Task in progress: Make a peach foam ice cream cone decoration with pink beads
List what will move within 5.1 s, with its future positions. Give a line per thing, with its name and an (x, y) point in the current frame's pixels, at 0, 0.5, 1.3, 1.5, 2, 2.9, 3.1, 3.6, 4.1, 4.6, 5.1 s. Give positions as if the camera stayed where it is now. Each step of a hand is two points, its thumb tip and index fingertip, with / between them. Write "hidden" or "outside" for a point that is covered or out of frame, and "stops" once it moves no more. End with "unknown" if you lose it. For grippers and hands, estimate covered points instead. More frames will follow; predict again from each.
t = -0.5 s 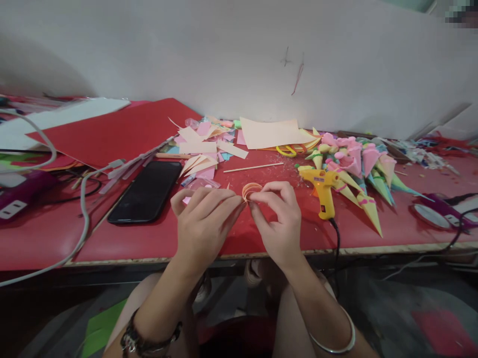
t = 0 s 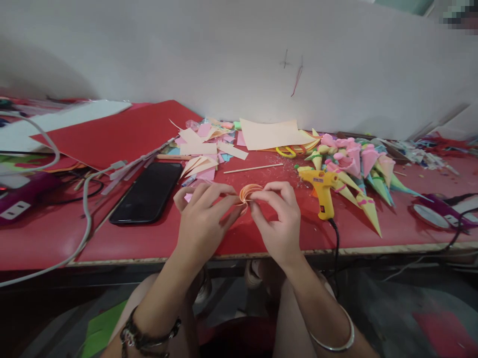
peach foam swirl: (248, 196) (246, 197) (247, 198) (247, 198) (250, 198) (231, 203) (233, 205) (235, 207) (235, 206) (237, 208) (231, 198)
left hand: (240, 202)/(238, 205) (240, 200)/(236, 204) (243, 201)/(240, 208) (241, 202)/(241, 205) (238, 201)/(239, 199) (242, 205)/(244, 193) (245, 207)/(243, 199) (245, 213)/(244, 206) (251, 212)/(247, 203) (247, 213)/(244, 211) (249, 209)/(242, 198)
right hand: (254, 200)/(247, 200) (252, 201)/(244, 200) (255, 199)/(248, 197) (254, 199)/(247, 198) (256, 200)/(249, 198) (258, 203)/(251, 186) (233, 222)/(240, 187) (232, 218)/(232, 194) (229, 220)/(232, 193) (232, 215)/(230, 197) (231, 211)/(230, 184)

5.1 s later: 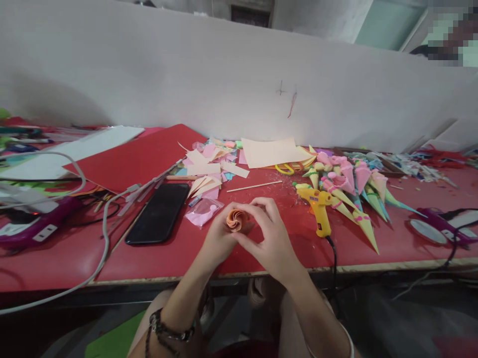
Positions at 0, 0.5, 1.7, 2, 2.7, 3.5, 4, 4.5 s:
peach foam swirl: (236, 220) (240, 219) (236, 229) (234, 226) (241, 220) (245, 209) (259, 200) (263, 204)
left hand: (253, 229)/(246, 219) (253, 225)/(250, 220) (246, 229)/(237, 233) (249, 227)/(240, 230) (240, 224)/(241, 222) (243, 221)/(243, 203) (242, 218)/(234, 192) (200, 187)/(193, 183)
right hand: (236, 232)/(235, 208) (242, 224)/(237, 211) (233, 236)/(228, 225) (231, 234)/(225, 220) (237, 228)/(236, 203) (239, 214)/(239, 204) (260, 203)/(260, 194) (263, 209)/(265, 194)

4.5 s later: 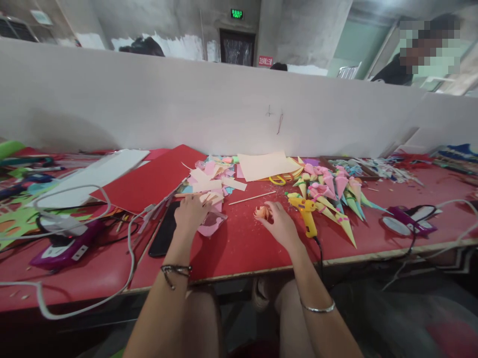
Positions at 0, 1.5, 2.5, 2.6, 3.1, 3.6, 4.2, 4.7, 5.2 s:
peach foam cone: hidden (224, 192) (258, 213) (260, 214) (262, 218) (259, 223) (253, 215) (248, 217) (239, 217)
yellow hot glue gun: (305, 210) (305, 210) (305, 210) (305, 210) (305, 210) (305, 210) (305, 210) (304, 207) (313, 201)
left hand: (208, 202)/(201, 198) (233, 195)/(230, 191) (257, 209)/(254, 210) (258, 210)/(256, 212) (258, 219)/(263, 217) (257, 229)/(261, 229) (258, 219)/(251, 223) (251, 216)/(246, 223) (247, 206)/(240, 218)
right hand: (263, 217)/(263, 205) (251, 210)/(250, 191) (252, 224)/(243, 211) (253, 227)/(244, 212) (258, 224)/(251, 208) (261, 231)/(255, 235) (306, 219)/(301, 223) (301, 216)/(306, 213) (307, 207)/(311, 206)

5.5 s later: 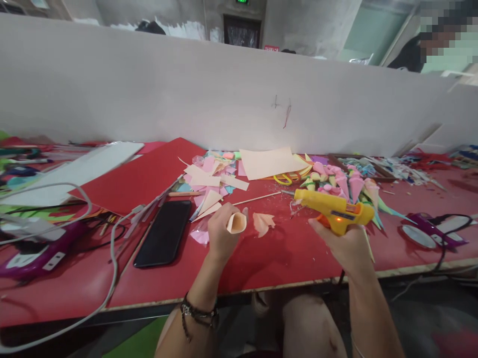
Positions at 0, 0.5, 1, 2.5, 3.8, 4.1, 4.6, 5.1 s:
peach foam cone: (237, 223) (240, 219) (242, 219) (239, 225) (245, 218) (246, 215) (245, 218) (245, 219)
yellow hot glue gun: (334, 210) (316, 208) (294, 219) (294, 214) (292, 214) (294, 212) (296, 216) (297, 217)
left hand: (245, 209)/(238, 224) (246, 211)/(241, 222) (245, 213)/(243, 221) (247, 213)/(242, 224) (253, 220)/(248, 217) (255, 215)/(251, 214) (253, 215)/(250, 218) (251, 214)/(247, 219)
right hand: (309, 219)/(313, 220) (297, 221)/(303, 225) (287, 234)/(288, 236) (300, 230)/(294, 224) (288, 223)/(292, 213) (287, 223)/(291, 211) (291, 234)/(291, 234) (303, 236)/(301, 240)

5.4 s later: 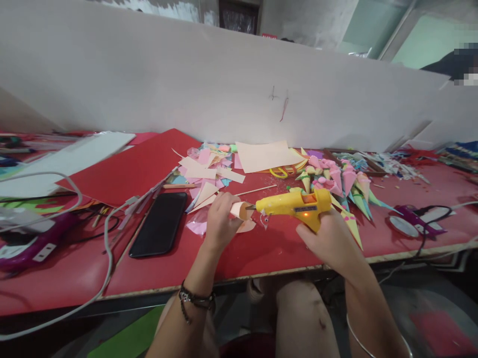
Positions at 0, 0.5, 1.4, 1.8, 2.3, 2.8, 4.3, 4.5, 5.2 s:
peach foam swirl: (247, 226) (247, 226) (247, 226) (247, 226) (247, 226) (247, 226) (241, 228) (239, 228) (270, 209)
peach foam cone: (240, 210) (241, 209) (240, 206) (239, 206) (235, 203) (230, 201) (229, 199) (232, 196) (240, 212)
yellow hot glue gun: (297, 206) (296, 205) (291, 210) (292, 209) (317, 198) (295, 199) (299, 203) stops
left hand: (244, 205)/(241, 209) (245, 204)/(242, 206) (241, 203)/(241, 206) (240, 202)/(240, 206) (237, 201)/(235, 202) (233, 200)/(231, 197) (231, 201)/(231, 192) (234, 200)/(232, 192) (229, 217)/(235, 203)
right hand: (302, 222)/(298, 223) (302, 218)/(296, 209) (301, 224)/(295, 212) (299, 226)/(292, 222) (299, 211)/(304, 213) (295, 207)/(294, 198) (238, 235)/(233, 213) (235, 239)/(228, 224) (268, 210)/(263, 208)

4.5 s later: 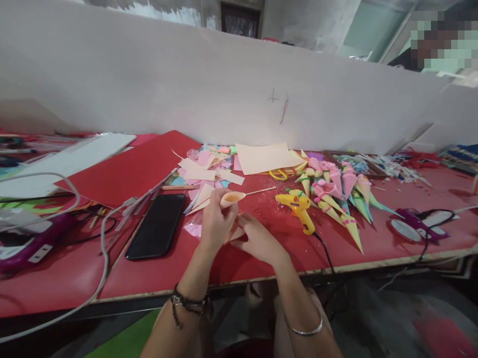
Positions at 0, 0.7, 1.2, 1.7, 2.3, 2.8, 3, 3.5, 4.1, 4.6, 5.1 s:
peach foam swirl: (237, 232) (264, 213) (265, 215) (260, 221) (249, 222) (254, 225) (255, 227) (256, 230) stops
peach foam cone: (231, 199) (239, 215) (232, 216) hidden hidden hidden hidden hidden hidden hidden hidden
left hand: (233, 203)/(231, 195) (228, 219)/(235, 205) (271, 225)/(267, 198) (265, 231)/(266, 210) (254, 223)/(249, 209) (253, 227)/(256, 212) (256, 227)/(259, 212) (258, 229)/(258, 221) (259, 232)/(258, 223) (251, 233)/(254, 226) (250, 233)/(254, 224)
right hand: (234, 242)/(226, 226) (267, 213)/(262, 210) (263, 214)/(255, 212) (268, 217)/(264, 207) (248, 237)/(252, 214) (250, 234)/(253, 215) (249, 235)/(254, 219) (249, 235)/(256, 226) (248, 237)/(255, 225) (247, 238)/(254, 222) (247, 236)/(252, 220)

